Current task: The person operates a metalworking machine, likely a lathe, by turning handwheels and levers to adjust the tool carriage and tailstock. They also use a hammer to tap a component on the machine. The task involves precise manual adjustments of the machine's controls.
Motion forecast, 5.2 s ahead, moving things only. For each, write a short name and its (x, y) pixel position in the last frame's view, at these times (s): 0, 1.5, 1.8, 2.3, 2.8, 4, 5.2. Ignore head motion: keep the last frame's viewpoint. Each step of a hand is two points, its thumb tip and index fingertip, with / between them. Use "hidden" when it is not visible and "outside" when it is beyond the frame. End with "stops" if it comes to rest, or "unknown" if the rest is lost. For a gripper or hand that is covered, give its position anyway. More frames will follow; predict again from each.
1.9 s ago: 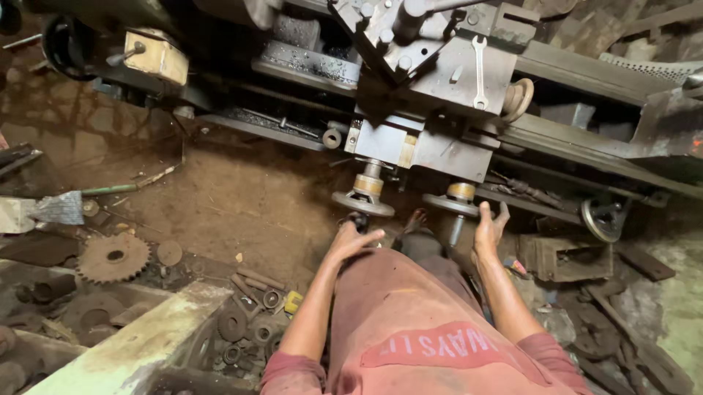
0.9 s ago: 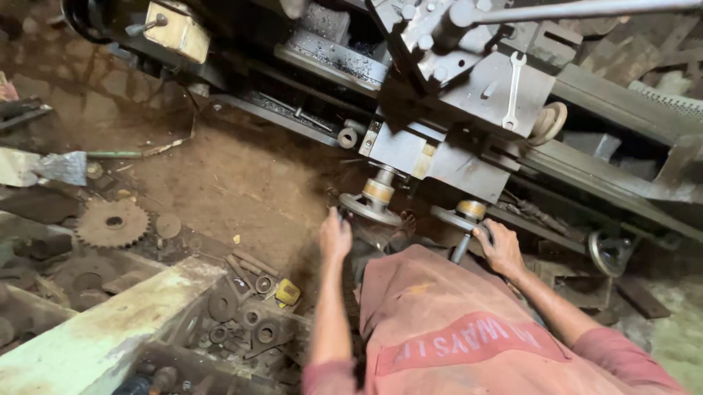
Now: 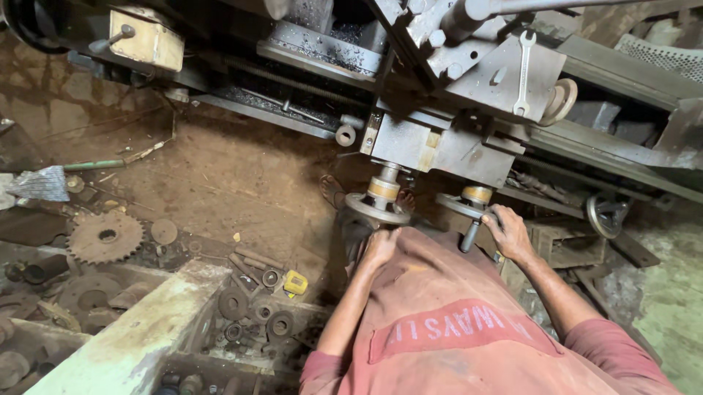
left hand: (401, 225)/(393, 230) (354, 205)/(359, 187) (355, 205)/(359, 187) (367, 213)/(353, 188) (373, 217)/(350, 190) (391, 224)/(352, 192) (408, 222)/(368, 199)
right hand: (484, 219)/(490, 213) (459, 213)/(478, 210) (450, 209)/(470, 209) (447, 206)/(466, 204) (497, 214)/(507, 210) (495, 202)/(490, 196) (489, 204)/(476, 196)

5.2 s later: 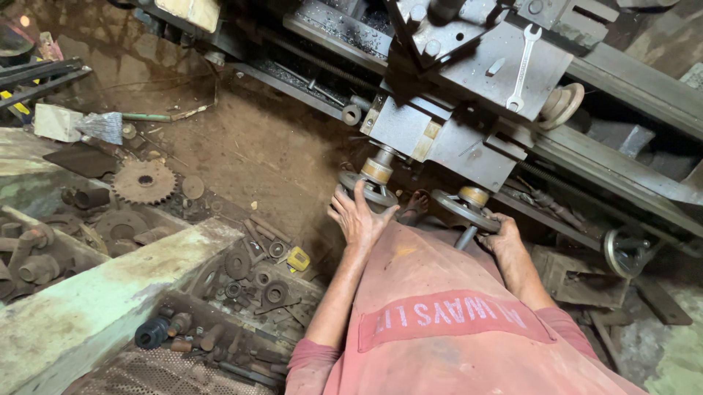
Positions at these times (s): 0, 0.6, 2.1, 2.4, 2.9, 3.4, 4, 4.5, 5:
left hand: (396, 208)/(358, 177) (398, 205)/(372, 185) (379, 207)/(368, 189) (388, 208)/(375, 188) (396, 209)/(382, 193) (399, 200)/(387, 179) (391, 207)/(366, 182) (395, 206)/(383, 191) (386, 213)/(352, 188)
right hand: (488, 210)/(478, 200) (486, 208)/(477, 202) (501, 211)/(494, 214) (498, 212)/(492, 216) (493, 211)/(489, 214) (491, 209)/(484, 212) (491, 209)/(482, 212) (490, 208)/(479, 212) (489, 210)/(503, 202)

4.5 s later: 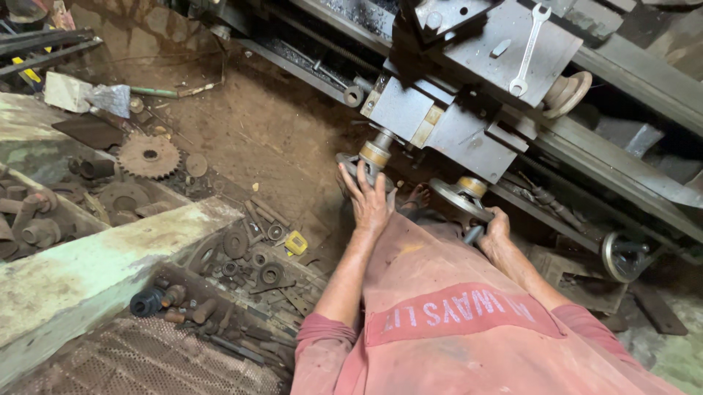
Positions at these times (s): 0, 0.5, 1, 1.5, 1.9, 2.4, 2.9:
left hand: (391, 191)/(380, 175) (381, 198)/(350, 172) (355, 175)/(350, 166) (352, 179)/(347, 175) (390, 194)/(381, 202) (387, 190)/(380, 194) (359, 173)/(354, 168)
right hand: (488, 201)/(477, 204) (486, 202)/(501, 195) (471, 212)/(482, 205) (471, 214)/(483, 206) (472, 213)/(483, 203) stops

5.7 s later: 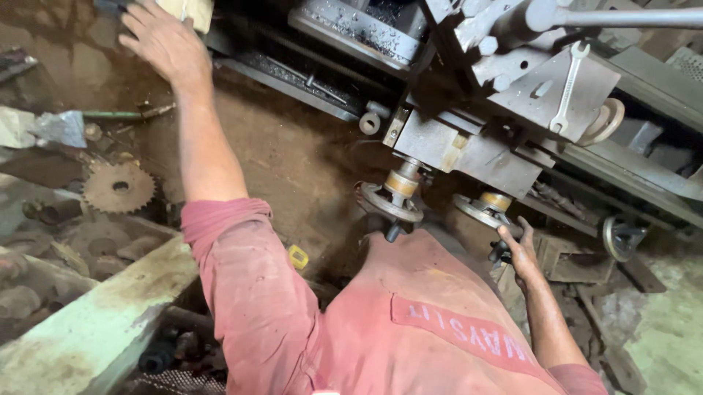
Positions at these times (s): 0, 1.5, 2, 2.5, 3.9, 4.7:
small cross-slide handwheel with brass dial: (390, 203) (396, 205) (391, 202) (384, 192) (397, 199) (388, 184)
switch lever with grey knob: (126, 4) (162, 13) (162, 13) hidden hidden hidden
steel drill chuck with tapered shank: hidden hidden hidden hidden (548, 192) (574, 225)
left hand: (184, 14)/outside (391, 191)/(375, 169) (403, 185)/(396, 164) (389, 168)/(368, 156) (390, 175)/(377, 168) (397, 169)/(385, 164)

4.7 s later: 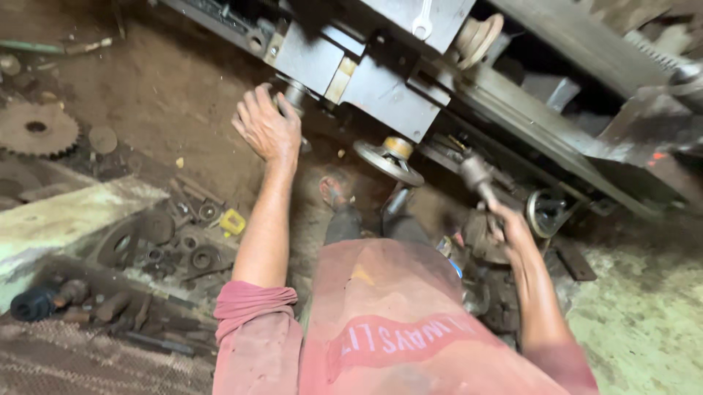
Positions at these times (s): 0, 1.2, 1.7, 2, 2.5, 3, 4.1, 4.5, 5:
small cross-slide handwheel with brass dial: (281, 118) (280, 123) (283, 121) (280, 124) (277, 128) (278, 124) (280, 139) stops
steel drill chuck with tapered shank: (479, 181) outside outside outside outside (480, 176) hidden hidden hidden
left hand: (280, 94)/(266, 87) (271, 101)/(262, 96) (285, 102)/(276, 95) (270, 94)/(263, 94) (266, 91)/(263, 94) (271, 97)/(268, 98) (311, 164)/(281, 150) (270, 149)/(259, 147) (284, 162)/(278, 156)
right hand: (494, 199)/(482, 205) outside outside outside outside (494, 204)/(492, 187) (437, 169)/(424, 168) (427, 183)/(413, 180) (416, 187)/(401, 182)

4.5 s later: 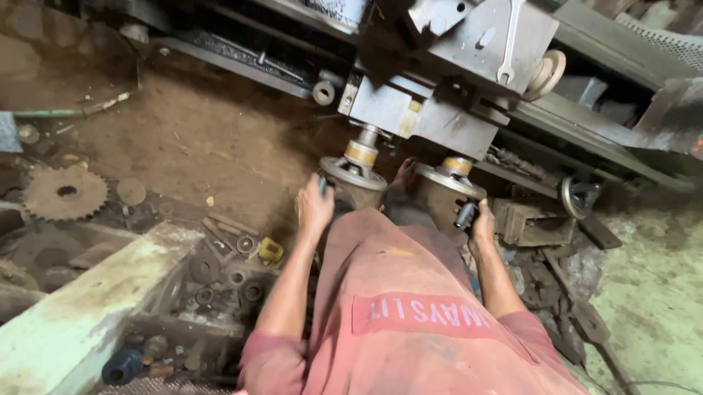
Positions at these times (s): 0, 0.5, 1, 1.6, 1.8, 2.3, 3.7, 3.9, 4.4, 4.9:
left hand: (339, 186)/(326, 184) (356, 196)/(346, 190) (343, 189)/(332, 181) (111, 30)/(68, 25) outside outside (332, 186)/(322, 183) (355, 199)/(353, 202) (344, 194)/(337, 193) (328, 186)/(317, 180)
right hand: (486, 192)/(467, 190) (474, 197)/(456, 193) (483, 195)/(482, 184) (475, 175)/(479, 166) (479, 174)/(480, 167) (478, 175)/(477, 173) (477, 175)/(470, 170) (464, 190)/(466, 184) (450, 192)/(460, 183) (461, 194)/(459, 193)

